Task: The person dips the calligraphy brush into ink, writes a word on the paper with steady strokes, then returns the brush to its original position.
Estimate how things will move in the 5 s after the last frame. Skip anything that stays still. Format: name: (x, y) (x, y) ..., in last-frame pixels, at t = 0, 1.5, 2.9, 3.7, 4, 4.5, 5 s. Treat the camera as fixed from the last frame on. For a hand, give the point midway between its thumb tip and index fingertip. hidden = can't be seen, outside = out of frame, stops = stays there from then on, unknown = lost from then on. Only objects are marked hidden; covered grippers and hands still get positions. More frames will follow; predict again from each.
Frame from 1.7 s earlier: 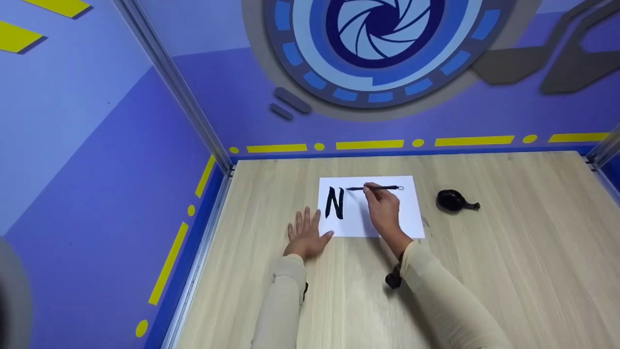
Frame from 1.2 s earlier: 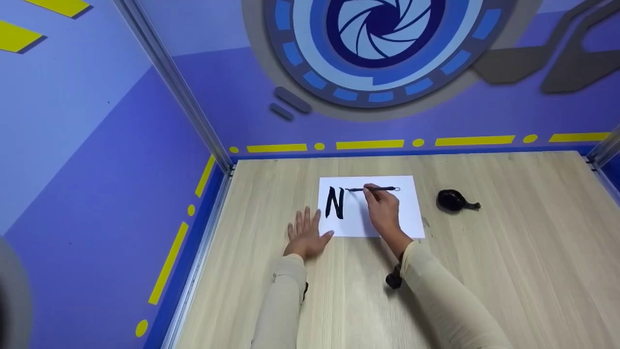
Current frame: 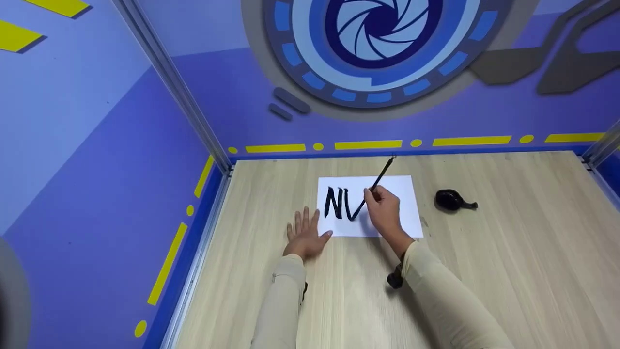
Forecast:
black calligraphy brush: (373, 188) (388, 185) (380, 189) (380, 190) (379, 192) (388, 192) (394, 190)
right hand: (368, 197) (382, 189) (374, 191) (374, 197) (373, 200) (383, 197) (388, 195)

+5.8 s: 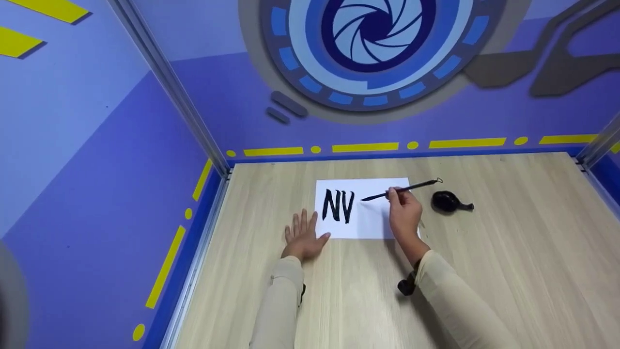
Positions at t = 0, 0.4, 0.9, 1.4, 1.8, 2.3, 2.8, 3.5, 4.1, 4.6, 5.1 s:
black calligraphy brush: (399, 190) (398, 191) (394, 192) (386, 193) (383, 193) (383, 197) (383, 195) (383, 194) (394, 191) (399, 189) (396, 194)
right hand: (392, 193) (390, 193) (385, 194) (379, 194) (378, 195) (377, 198) (376, 199) (378, 202) (387, 197) stops

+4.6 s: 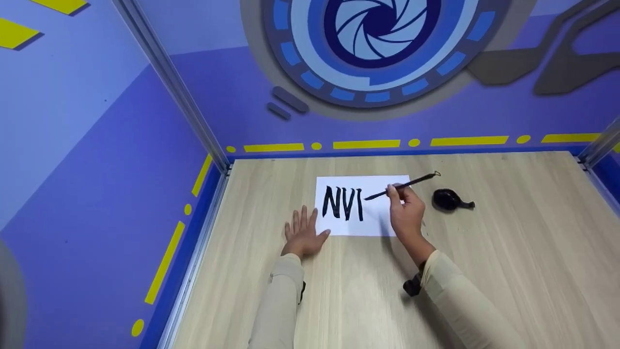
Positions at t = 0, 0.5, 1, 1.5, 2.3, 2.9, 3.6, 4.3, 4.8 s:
black calligraphy brush: (400, 187) (397, 192) (395, 192) stops

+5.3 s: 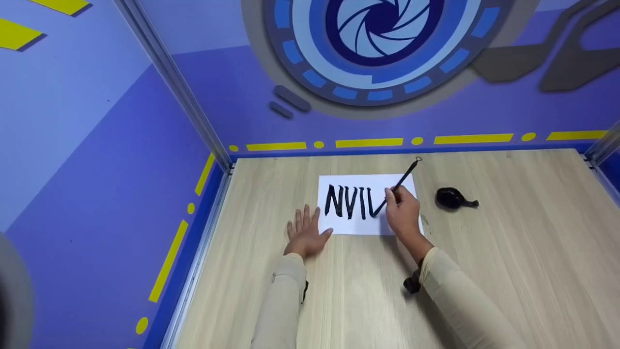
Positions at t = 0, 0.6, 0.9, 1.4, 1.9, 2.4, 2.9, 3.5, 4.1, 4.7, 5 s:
black calligraphy brush: (395, 189) (402, 186) (407, 185) (405, 188) (405, 188) (401, 190) (396, 191) (395, 191) (400, 194) (403, 206) (398, 213)
right hand: (390, 196) (396, 194) (400, 192) (397, 192) (396, 191) (394, 191) (390, 192) (389, 192) (394, 196) (394, 210) (390, 216)

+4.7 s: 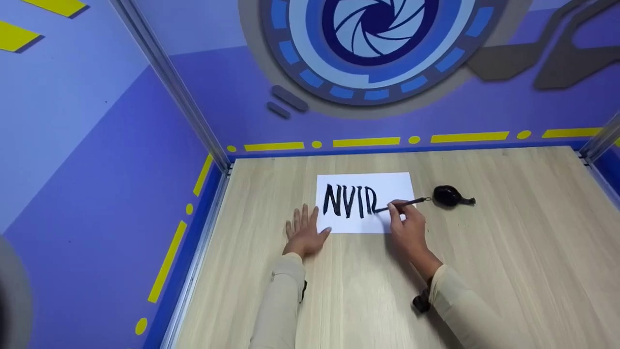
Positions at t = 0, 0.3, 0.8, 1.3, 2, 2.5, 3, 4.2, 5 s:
black calligraphy brush: (400, 205) (396, 211) (402, 202) (406, 202) (409, 204) (413, 204) (416, 199) (408, 190) (406, 194)
right hand: (392, 209) (388, 215) (395, 203) (401, 203) (407, 204) (407, 204) (409, 199) (400, 191) (399, 195)

